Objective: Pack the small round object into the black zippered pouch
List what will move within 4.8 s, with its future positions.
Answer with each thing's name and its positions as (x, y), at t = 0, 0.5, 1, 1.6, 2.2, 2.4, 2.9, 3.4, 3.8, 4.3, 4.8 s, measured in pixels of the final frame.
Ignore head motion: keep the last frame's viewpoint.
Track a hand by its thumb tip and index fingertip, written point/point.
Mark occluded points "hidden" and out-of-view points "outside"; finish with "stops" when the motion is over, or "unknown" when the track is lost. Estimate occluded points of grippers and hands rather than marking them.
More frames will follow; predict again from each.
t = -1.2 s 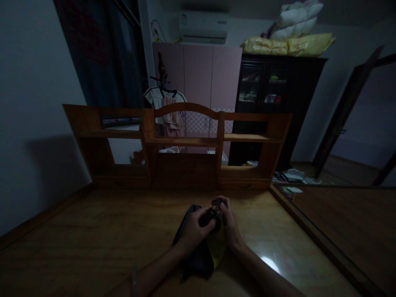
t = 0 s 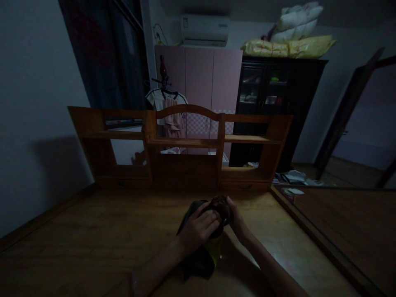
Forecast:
small round glass cup: (220, 209) (218, 206) (221, 208) (228, 210) (225, 212) (225, 212) (221, 215) (217, 210) (216, 210) (220, 214) (225, 211)
left hand: (215, 225)/(223, 223) (214, 223)/(220, 219) (213, 226)/(225, 221) (212, 220)/(220, 205) (218, 225)/(216, 200) (219, 226)/(218, 201) (216, 225)/(220, 206) (215, 218)/(216, 200) (207, 210)/(209, 202) (217, 218)/(217, 200) (217, 220)/(222, 206)
right hand: (227, 198)/(216, 204) (225, 202)/(217, 201) (226, 200)/(219, 199) (233, 199)/(227, 200) (229, 198)/(221, 203) (227, 198)/(221, 202) (223, 207)/(220, 201) (219, 204)/(214, 200) (213, 213)/(212, 203) (218, 207)/(211, 212) (232, 201)/(223, 200)

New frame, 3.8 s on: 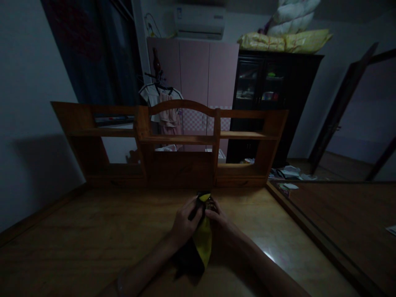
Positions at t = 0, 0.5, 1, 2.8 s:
small round glass cup: (211, 207) (216, 211) (221, 208) hidden
left hand: (202, 208)/(204, 199) (212, 215)/(212, 197) (212, 218)/(218, 203) (214, 223)/(219, 206)
right hand: (208, 211)/(207, 200) (214, 204)/(206, 209) (228, 198)/(219, 197) unknown

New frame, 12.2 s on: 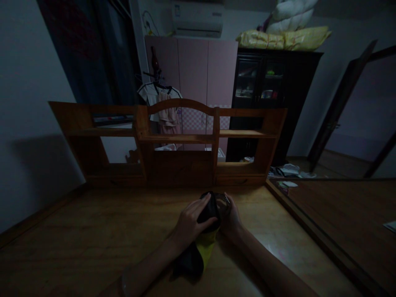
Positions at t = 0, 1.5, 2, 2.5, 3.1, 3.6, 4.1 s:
small round glass cup: (222, 207) (219, 212) hidden hidden (217, 203) (214, 201) (212, 200)
left hand: (215, 220)/(211, 196) (209, 209)/(213, 196) (214, 217)/(212, 196) (214, 224)/(211, 195) (212, 219)/(208, 192) (212, 217)/(208, 192) (208, 210)/(206, 190)

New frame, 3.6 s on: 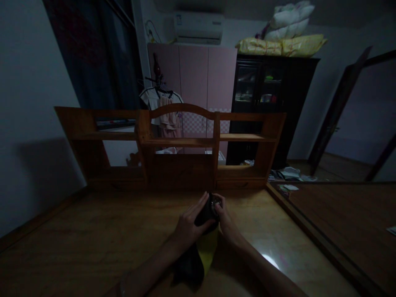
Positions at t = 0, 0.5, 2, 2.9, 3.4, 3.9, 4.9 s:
small round glass cup: (215, 205) (214, 204) (221, 210) (224, 213) (221, 210) (217, 206) (218, 206)
left hand: (213, 221)/(209, 196) (210, 214)/(207, 194) (210, 219)/(210, 205) (206, 217)/(209, 207) (208, 219)/(208, 207) (210, 221)/(205, 198) (208, 217)/(208, 202)
right hand: (218, 204)/(214, 197) (218, 206)/(214, 195) (227, 196)/(214, 192) (225, 199)/(213, 201) (228, 194)/(213, 197) stops

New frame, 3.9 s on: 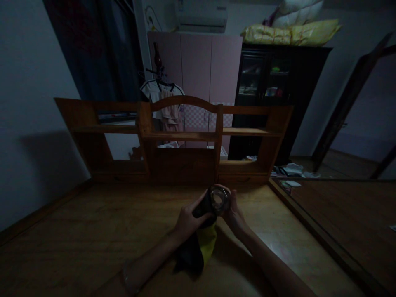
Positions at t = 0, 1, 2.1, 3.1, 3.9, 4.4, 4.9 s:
small round glass cup: (219, 200) (219, 200) (225, 205) stops
left hand: (212, 215)/(207, 192) (209, 211)/(210, 196) (219, 226)/(223, 202) (217, 227)/(218, 203) (219, 224)/(216, 197) (218, 222)/(216, 196) (217, 221)/(219, 199)
right hand: (233, 190)/(219, 186) (233, 190)/(220, 187) (227, 200)/(224, 194) (228, 192)/(218, 197) (228, 193)/(212, 196) unknown

